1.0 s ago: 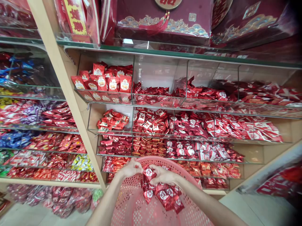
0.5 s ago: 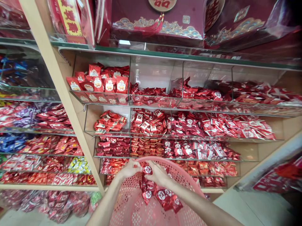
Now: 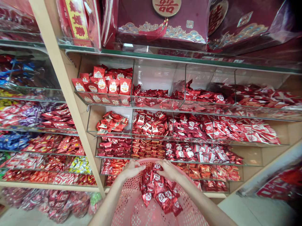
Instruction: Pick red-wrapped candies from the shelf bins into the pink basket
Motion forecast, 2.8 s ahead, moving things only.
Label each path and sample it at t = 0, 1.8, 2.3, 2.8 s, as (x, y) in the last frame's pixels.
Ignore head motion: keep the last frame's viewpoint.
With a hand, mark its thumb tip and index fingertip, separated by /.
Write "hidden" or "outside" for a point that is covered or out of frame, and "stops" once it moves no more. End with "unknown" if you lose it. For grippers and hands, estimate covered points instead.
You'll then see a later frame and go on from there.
pink plastic basket: (157, 200) (155, 171) stops
left hand: (145, 166)/(141, 169) (139, 170)/(135, 172) stops
right hand: (158, 171)/(154, 163) (154, 88)/(159, 92) (151, 95)/(157, 96) (151, 89)/(157, 95)

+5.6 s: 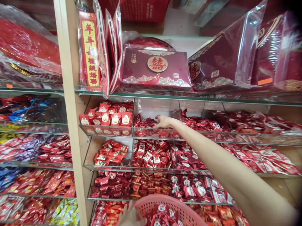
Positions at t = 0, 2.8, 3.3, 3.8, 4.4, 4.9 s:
pink plastic basket: (165, 214) (165, 216) (166, 218) outside outside outside
small handful of red-wrapped candies: hidden (158, 123) (164, 111) (191, 200) hidden hidden
left hand: (145, 223)/(140, 220) (145, 222)/(140, 219) (145, 223)/(141, 221) (148, 225)/(143, 225) outside outside
right hand: (154, 129)/(154, 121) (157, 129)/(156, 125) (160, 114)/(159, 114) (191, 190)/(182, 190) (181, 210)/(178, 199) outside/(174, 207)

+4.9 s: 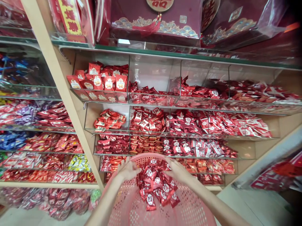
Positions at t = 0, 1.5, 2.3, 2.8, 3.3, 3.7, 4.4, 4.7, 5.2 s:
pink plastic basket: (157, 196) (158, 198) (157, 200) (157, 201) (157, 206) stops
right hand: (166, 171)/(163, 157) (167, 168)/(167, 158) (165, 169)/(168, 161) (151, 185)/(153, 172) (160, 192)/(160, 177) (158, 189)/(160, 181) (144, 191)/(146, 182) (136, 189)/(134, 189) (162, 176)/(160, 177)

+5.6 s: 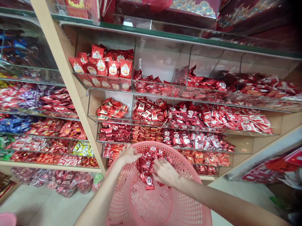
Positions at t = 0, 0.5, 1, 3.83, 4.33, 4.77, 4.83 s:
pink plastic basket: (155, 190) (153, 183) (153, 181) (147, 190) hidden hidden hidden
left hand: (142, 155)/(137, 158) (140, 156)/(135, 158) (141, 157)/(135, 159) (132, 147)/(127, 150) unknown
right hand: (153, 174)/(156, 170) (151, 184)/(149, 186) (148, 183)/(148, 184) (185, 187)/(186, 181) (156, 201)/(148, 195) (154, 197)/(148, 190) (154, 197)/(148, 190)

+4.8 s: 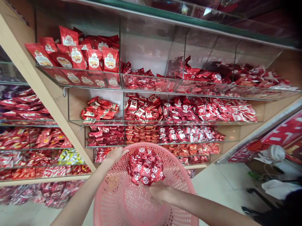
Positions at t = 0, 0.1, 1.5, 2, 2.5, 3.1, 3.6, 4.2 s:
pink plastic basket: hidden hidden (145, 186) (145, 185) (144, 182) (143, 179) (144, 179) (145, 182)
right hand: (155, 200)/(148, 193) (155, 200)/(148, 193) (151, 179)/(147, 172) (149, 163)/(147, 159) (146, 166)/(149, 158) (143, 183)/(137, 173) (149, 166)/(150, 158) (150, 164)/(148, 157)

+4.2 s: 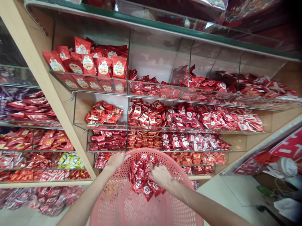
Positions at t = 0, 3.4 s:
right hand: (152, 173)/(149, 164) (154, 164)/(154, 157)

